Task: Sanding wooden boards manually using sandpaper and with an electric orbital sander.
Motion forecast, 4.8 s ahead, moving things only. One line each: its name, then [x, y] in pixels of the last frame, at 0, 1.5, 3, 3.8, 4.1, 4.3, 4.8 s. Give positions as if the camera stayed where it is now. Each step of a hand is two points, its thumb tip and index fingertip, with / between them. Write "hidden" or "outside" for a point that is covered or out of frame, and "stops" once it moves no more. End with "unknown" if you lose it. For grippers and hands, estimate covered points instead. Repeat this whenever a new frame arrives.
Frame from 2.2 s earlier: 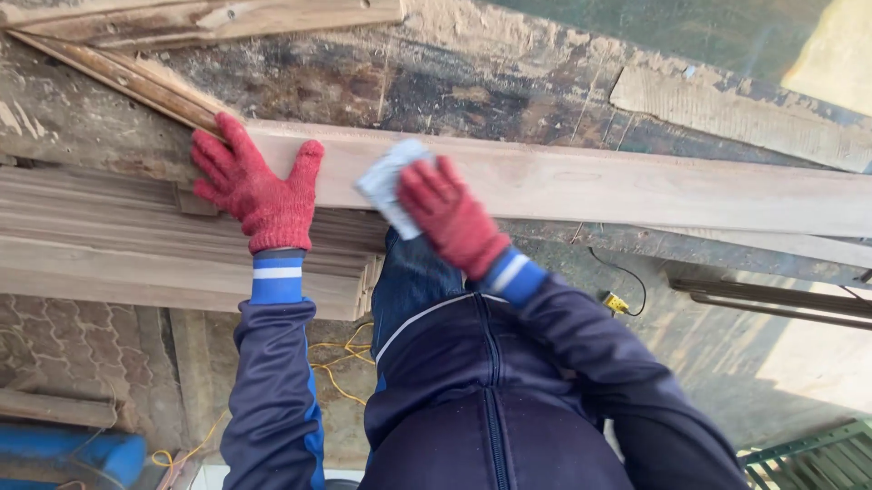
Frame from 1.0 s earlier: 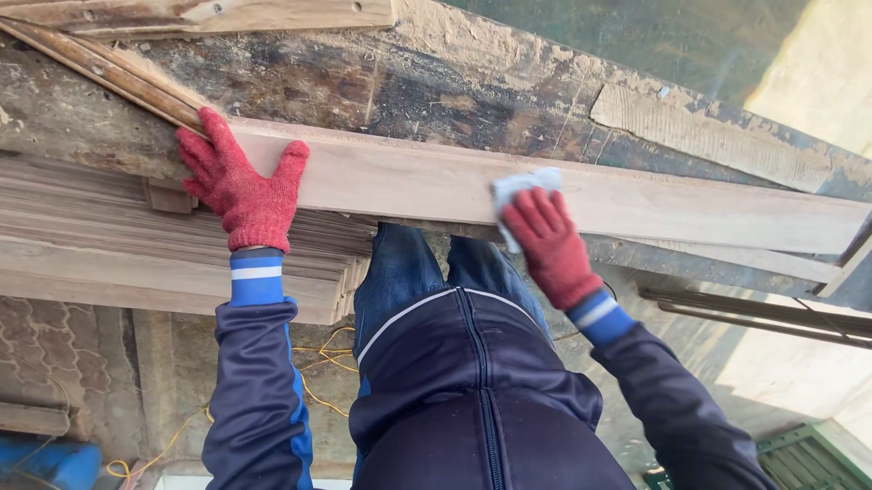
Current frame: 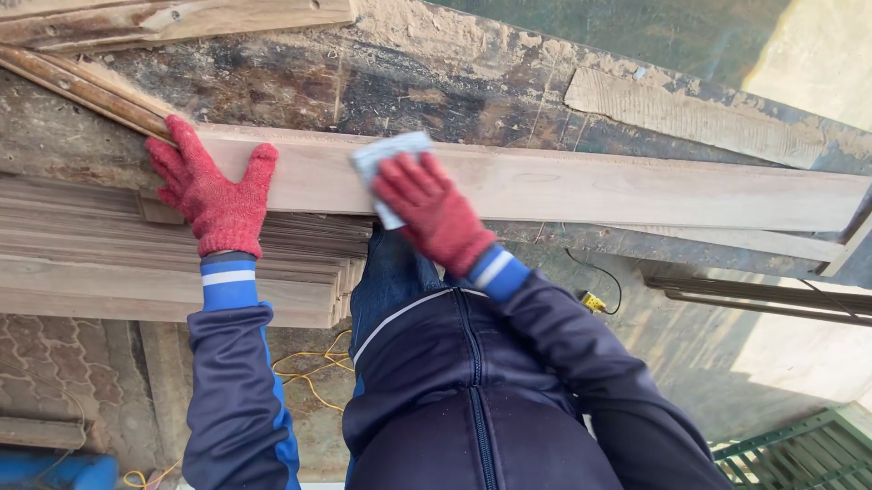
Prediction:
folded sandpaper sheet: [391, 173] [368, 185] [233, 142] [289, 159] [367, 170] [197, 158] [463, 192]
long pale wooden board: [538, 185] [508, 209] [467, 210] [474, 210] [490, 208] [516, 191] [543, 189]
left hand: [273, 152]/[172, 123] [224, 174]/[203, 168] [211, 176]/[192, 169] [211, 181]/[201, 169] [208, 183]/[204, 169] [212, 189]/[206, 174] [231, 188]/[222, 175]
right hand: [402, 224]/[382, 179] [351, 228]/[338, 195] [235, 184]/[214, 155] [277, 201]/[268, 172] [353, 213]/[329, 178] [222, 219]/[181, 176] [432, 240]/[424, 197]

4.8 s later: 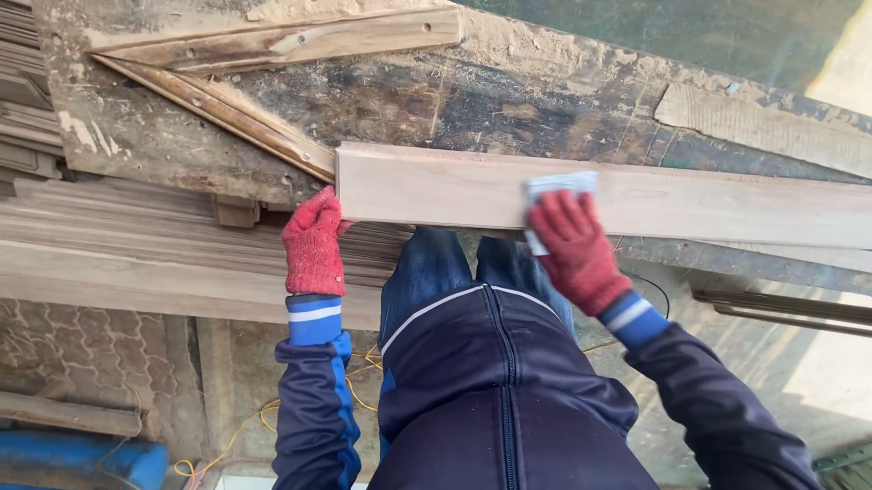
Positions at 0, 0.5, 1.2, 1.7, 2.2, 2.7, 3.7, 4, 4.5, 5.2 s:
folded sandpaper sheet: [559, 204] [574, 190] [741, 194] [743, 208] [764, 219] [814, 199] [655, 162] [830, 199] outside [681, 178]
long pale wooden board: [634, 201] [651, 194] [710, 196] [689, 193] [686, 192] [687, 187] [673, 184] [660, 184] [659, 185] [647, 182]
left hand: [335, 200]/[326, 188] [326, 200]/[312, 187] [510, 132]/[491, 91] [512, 127]/[506, 85] [518, 119]/[516, 79] [527, 115]/[522, 74] [625, 131]/[602, 91] [619, 130]/[600, 92] [608, 132]/[608, 93] [614, 127]/[590, 91]
right hand: [524, 250]/[520, 209] [553, 228]/[551, 191] [689, 204]/[713, 179] [700, 226]/[722, 193] [710, 228]/[752, 206] [773, 201]/[784, 187] [637, 206]/[654, 162] [776, 200]/[797, 185] [839, 203]/[859, 191] [669, 206]/[675, 175]

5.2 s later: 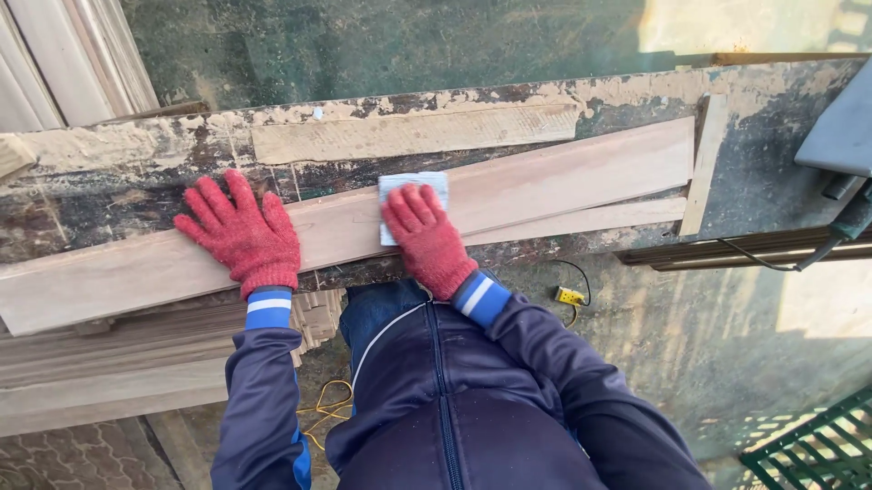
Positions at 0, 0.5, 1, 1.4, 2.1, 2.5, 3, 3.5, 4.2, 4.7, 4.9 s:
folded sandpaper sheet: [411, 203] [390, 214] [411, 210] [421, 196] [441, 200] [624, 165] [679, 164] [657, 170] [394, 205] [384, 212] [458, 192]
long pale wooden board: [371, 222] [356, 230] [354, 229] [352, 229] [361, 225] [374, 224] [385, 220] [366, 226] [326, 237] [327, 238] [334, 238]
left hand: [278, 197]/[234, 174] [275, 200]/[228, 177] [275, 202]/[230, 179] [272, 201]/[225, 178] [270, 202]/[228, 179] [271, 203]/[228, 180] [271, 204]/[234, 180] [272, 203]/[228, 177] [267, 205]/[222, 182] stops
right hand: [418, 232]/[395, 206] [399, 240]/[372, 217] [411, 241]/[389, 212] [420, 228]/[396, 195] [436, 235]/[431, 191] [572, 191]/[588, 163] [640, 183]/[657, 158] [602, 188]/[621, 165] [398, 243]/[373, 209] [385, 244]/[360, 213] [444, 232]/[426, 199]

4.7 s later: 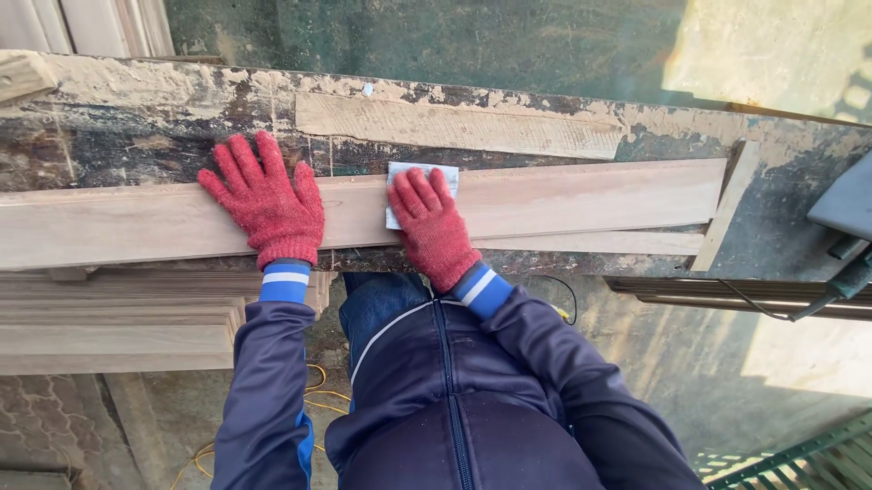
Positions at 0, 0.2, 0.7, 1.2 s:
folded sandpaper sheet: [421, 192] [501, 183] [530, 180] [459, 228]
left hand: [309, 167]/[264, 136] [306, 168]/[261, 140] [303, 186]/[283, 188] [316, 205]/[291, 164]
right hand: [415, 225]/[399, 190] [479, 221]/[469, 185] [510, 216]/[511, 190] [486, 240]/[491, 209]

